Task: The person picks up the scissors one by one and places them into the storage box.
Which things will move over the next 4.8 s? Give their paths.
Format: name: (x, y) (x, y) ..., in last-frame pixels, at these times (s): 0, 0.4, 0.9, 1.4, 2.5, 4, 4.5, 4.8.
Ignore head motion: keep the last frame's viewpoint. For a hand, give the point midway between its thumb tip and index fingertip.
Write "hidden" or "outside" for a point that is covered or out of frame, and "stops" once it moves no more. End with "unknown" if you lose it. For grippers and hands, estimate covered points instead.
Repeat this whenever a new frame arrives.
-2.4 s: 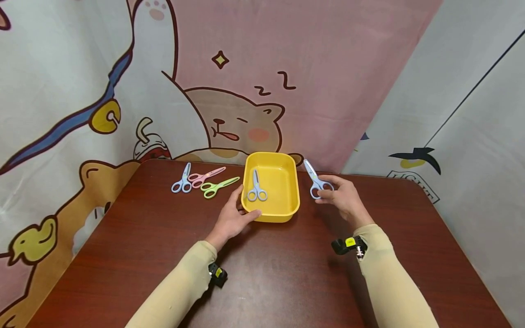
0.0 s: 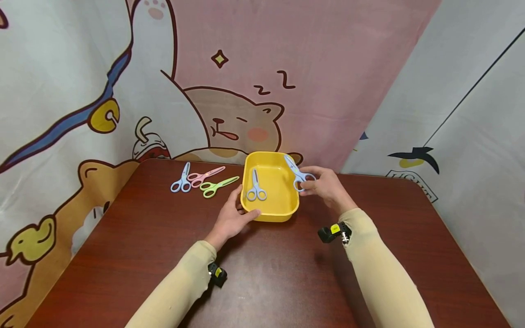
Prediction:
light blue scissors: (298, 173) (295, 173) (291, 173) (288, 172) (281, 173) (272, 176) stops
right hand: (306, 177) (302, 178) (299, 177) (295, 176) (287, 177) (278, 179) stops

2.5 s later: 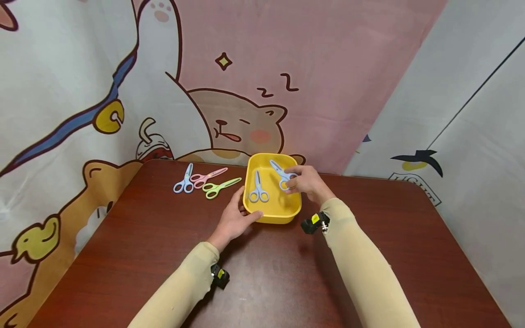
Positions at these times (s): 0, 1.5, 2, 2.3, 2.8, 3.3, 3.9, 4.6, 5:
light blue scissors: (283, 175) (274, 178) (273, 179) (273, 180) (272, 180) (271, 181) stops
right hand: (290, 179) (281, 181) (280, 181) (279, 182) stops

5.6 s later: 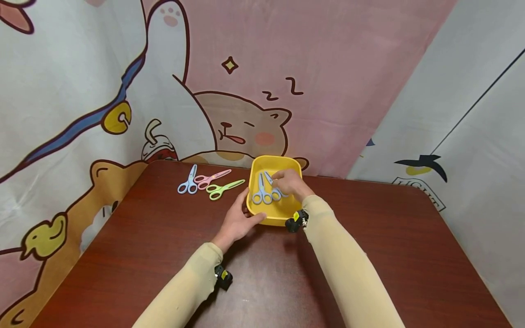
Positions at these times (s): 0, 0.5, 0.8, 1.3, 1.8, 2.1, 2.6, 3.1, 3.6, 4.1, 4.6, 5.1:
right hand: (278, 181) (281, 180) (284, 180) (292, 181) (305, 184) (307, 188) (308, 194) (308, 199) stops

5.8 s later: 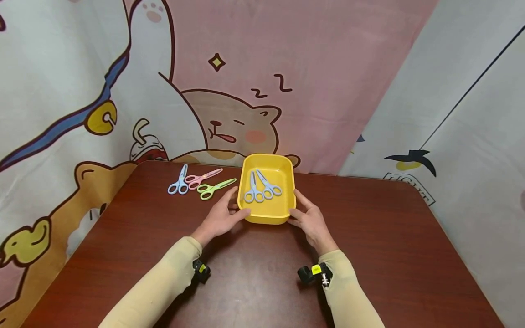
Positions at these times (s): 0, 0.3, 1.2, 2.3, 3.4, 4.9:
left hand: (249, 198) (237, 197) (221, 194) (214, 188) (215, 188) (217, 192)

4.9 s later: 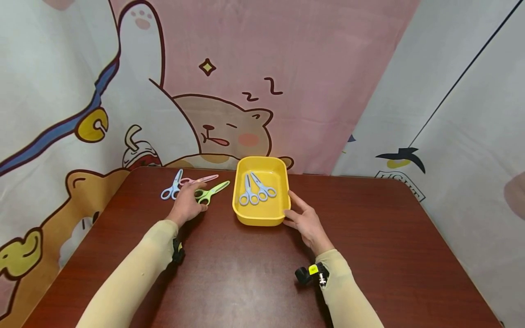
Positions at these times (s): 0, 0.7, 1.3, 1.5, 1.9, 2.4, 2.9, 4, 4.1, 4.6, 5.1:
left hand: (212, 196) (212, 202) (211, 202) (212, 203) (211, 203) (211, 202) (212, 200) (218, 197) (219, 196) (223, 193) (221, 192)

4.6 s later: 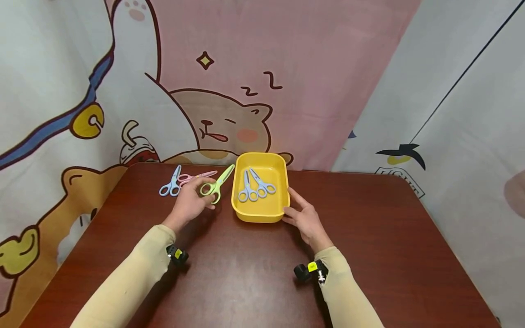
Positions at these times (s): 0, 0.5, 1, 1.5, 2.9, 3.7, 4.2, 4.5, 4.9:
light green scissors: (217, 184) (217, 183) (219, 182) (223, 180) (237, 176) (244, 174) (249, 172) (251, 171) (254, 169)
left hand: (221, 190) (220, 189) (223, 186) (227, 185) (241, 181) (249, 178) (254, 176) (256, 174) (260, 172)

